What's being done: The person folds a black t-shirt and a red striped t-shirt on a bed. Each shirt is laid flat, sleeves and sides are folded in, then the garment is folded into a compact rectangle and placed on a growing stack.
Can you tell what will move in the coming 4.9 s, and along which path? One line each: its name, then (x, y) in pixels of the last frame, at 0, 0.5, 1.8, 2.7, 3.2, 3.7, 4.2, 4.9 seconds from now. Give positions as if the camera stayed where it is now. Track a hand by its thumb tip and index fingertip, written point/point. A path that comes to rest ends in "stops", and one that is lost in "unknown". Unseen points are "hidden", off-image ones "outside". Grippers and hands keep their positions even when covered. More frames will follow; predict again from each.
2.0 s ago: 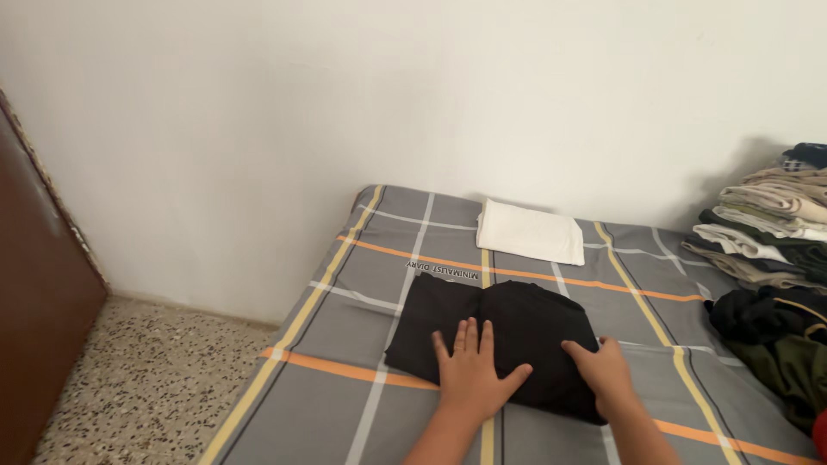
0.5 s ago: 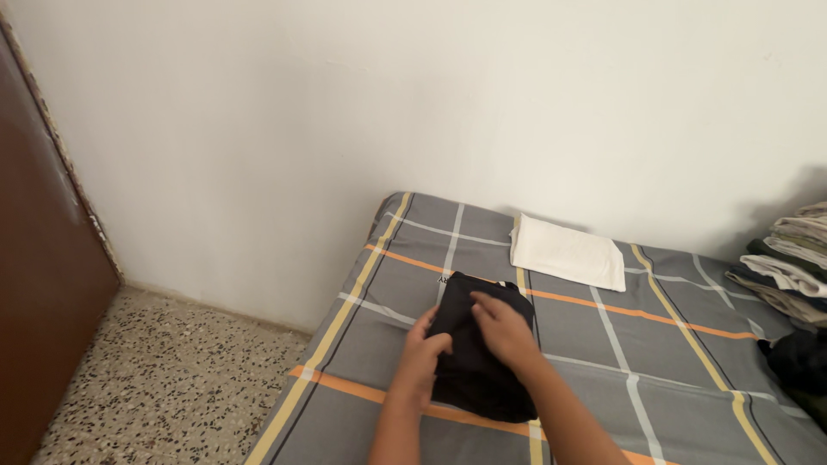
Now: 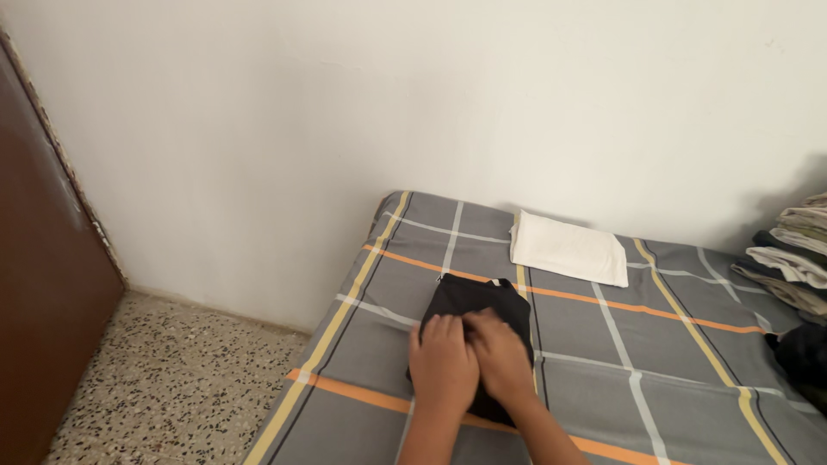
plain black t-shirt: (474, 346) (476, 352) (480, 350) (482, 358) (480, 355) (477, 354) (486, 365) (521, 330)
left hand: (465, 340)/(457, 319) (492, 394)/(446, 326) (507, 396)/(454, 325) (541, 436)/(479, 344) (450, 345)/(421, 325) (462, 346)/(413, 337) (465, 358)/(462, 345) (494, 323)/(450, 309)
right hand: (469, 333)/(463, 315) (459, 322)/(462, 296) (466, 325)/(458, 307) (508, 310)/(504, 297) (484, 358)/(496, 321) (504, 339)/(534, 320) (521, 321)/(503, 328) (566, 331)/(548, 318)

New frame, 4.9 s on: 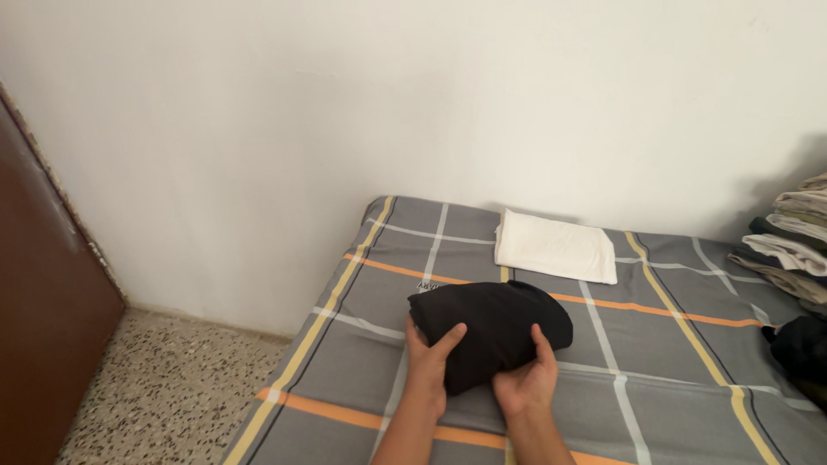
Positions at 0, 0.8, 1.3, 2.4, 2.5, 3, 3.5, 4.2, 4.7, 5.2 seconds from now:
plain black t-shirt: (488, 329) (560, 240) (557, 234) (557, 236) (553, 238) (554, 233) (565, 235) stops
black t-shirt with yellow trim: (801, 349) (801, 349) (801, 349) (801, 349) (801, 349) (801, 349) (801, 349) (801, 349) outside (592, 338)
left hand: (461, 324)/(422, 312) (519, 226)/(498, 195) (504, 233)/(490, 245) (556, 257)/(521, 214) (557, 261)/(516, 216) (544, 255)/(490, 218) (509, 294)/(482, 264) (587, 366)/(555, 330) (594, 371)/(574, 325) (538, 315)/(529, 305)
right hand: (535, 328)/(520, 316) (581, 254)/(584, 245) (585, 249)/(619, 241) (555, 239)/(568, 226) (557, 238)/(572, 226) (591, 242)/(610, 236) (584, 304)/(596, 285) (738, 370)/(749, 347) (719, 308)/(721, 302) (506, 297)/(500, 274)

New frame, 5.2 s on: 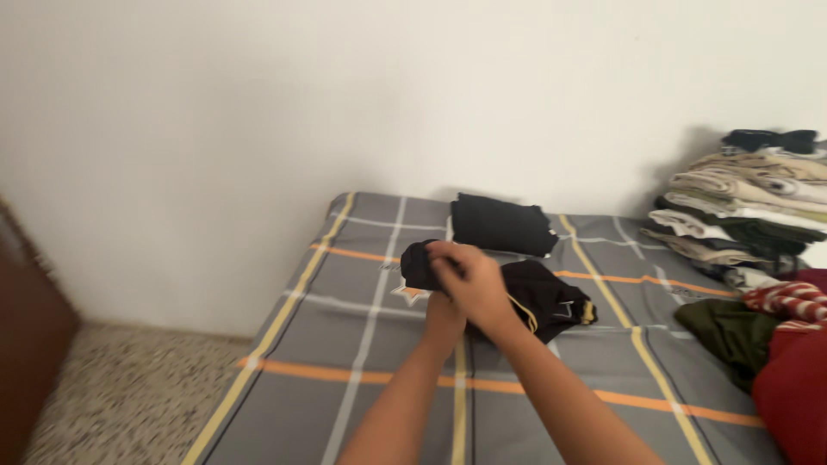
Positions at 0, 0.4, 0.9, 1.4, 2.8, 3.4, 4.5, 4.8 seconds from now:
black t-shirt with yellow trim: (510, 294) (476, 310) (473, 309) (495, 255) (449, 342) (456, 337) (455, 329) (453, 336)
left hand: (472, 282)/(468, 276) (428, 287)/(418, 286) (410, 262)/(399, 258) (308, 184)/(293, 178) (393, 292)/(392, 282) (387, 290)/(385, 281) (340, 278)/(327, 266) (295, 255)/(273, 269)
right hand: (440, 265)/(435, 248) (513, 298)/(512, 297) (527, 274)/(524, 276) (751, 186)/(754, 187) (489, 326)/(484, 301) (546, 233)/(556, 224) (563, 240)/(579, 247) (575, 282)/(603, 278)

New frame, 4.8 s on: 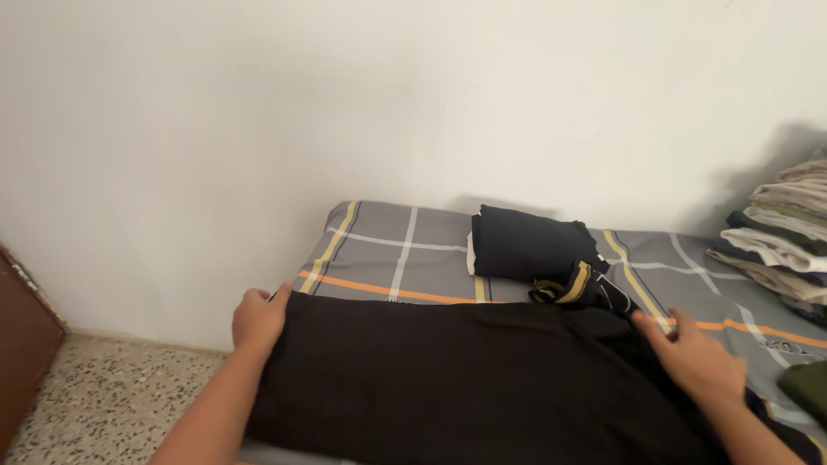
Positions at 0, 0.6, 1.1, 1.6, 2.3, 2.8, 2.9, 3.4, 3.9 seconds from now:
black t-shirt with yellow trim: (485, 381) (498, 377) (509, 369) (509, 374) (508, 375) (477, 383) (476, 378) (481, 380) (500, 395)
left hand: (293, 280)/(268, 295) (281, 319)/(271, 313) (303, 339)/(272, 352) (296, 363)/(261, 344) (256, 402)/(247, 385) (384, 321)/(382, 302) (379, 319)/(376, 303) (368, 315)/(352, 298) (431, 328)/(428, 325)
right hand: (644, 324)/(677, 317) (714, 363)/(721, 361) (717, 399)/(740, 404) (749, 409)/(756, 388) outside/(702, 454) (545, 336)/(545, 325) (545, 327)/(548, 316) (543, 317)/(541, 300) (469, 343)/(479, 313)

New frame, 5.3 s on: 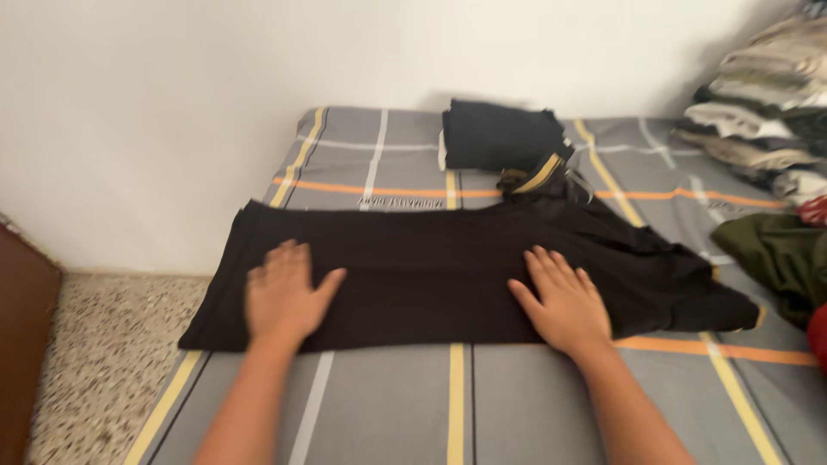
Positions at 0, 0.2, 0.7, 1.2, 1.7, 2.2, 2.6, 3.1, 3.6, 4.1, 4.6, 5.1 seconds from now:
black t-shirt with yellow trim: (459, 278) (452, 292) (456, 283) (460, 285) (466, 292) (465, 289) (465, 285) (464, 293) (465, 296) (462, 305) (464, 300) (461, 295)
left hand: (338, 275)/(297, 245) (284, 287)/(234, 266) (242, 287)/(202, 292) (231, 282)/(211, 285) (444, 317)/(413, 273) (430, 277)/(402, 243) (434, 278)/(398, 238) (438, 267)/(418, 229) (464, 273)/(444, 237) stops
right hand: (515, 285)/(533, 251) (565, 299)/(583, 266) (646, 283)/(682, 258) (674, 286)/(703, 266) (452, 317)/(454, 278) (441, 282)/(439, 252) (449, 253)/(451, 226) (463, 260)/(466, 229) (504, 229)/(505, 212) (537, 202)/(577, 173) (550, 182)/(553, 159) (529, 202)/(534, 181)

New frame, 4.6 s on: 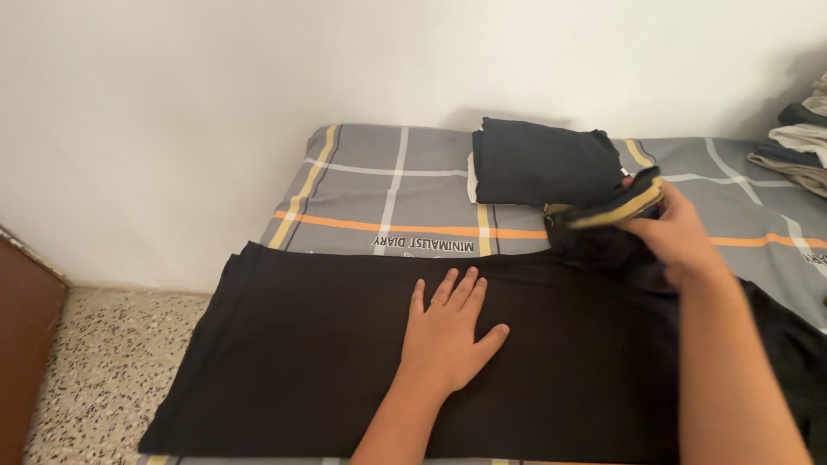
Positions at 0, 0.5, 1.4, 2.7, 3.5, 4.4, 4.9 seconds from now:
black t-shirt with yellow trim: (501, 358) (499, 355) (497, 356) (502, 352) (493, 361) (493, 358) (483, 363)
left hand: (503, 329)/(479, 280) (500, 327)/(481, 277) (547, 314)/(523, 275) (575, 366)/(535, 297) (561, 364)/(551, 304) (567, 369)/(521, 292) (592, 384)/(572, 307)
right hand: (614, 216)/(619, 186) (589, 243)/(597, 217) (611, 346)/(622, 361) (596, 228)/(593, 205) (563, 351)/(555, 332) (533, 309)/(540, 270) (599, 318)/(622, 283)

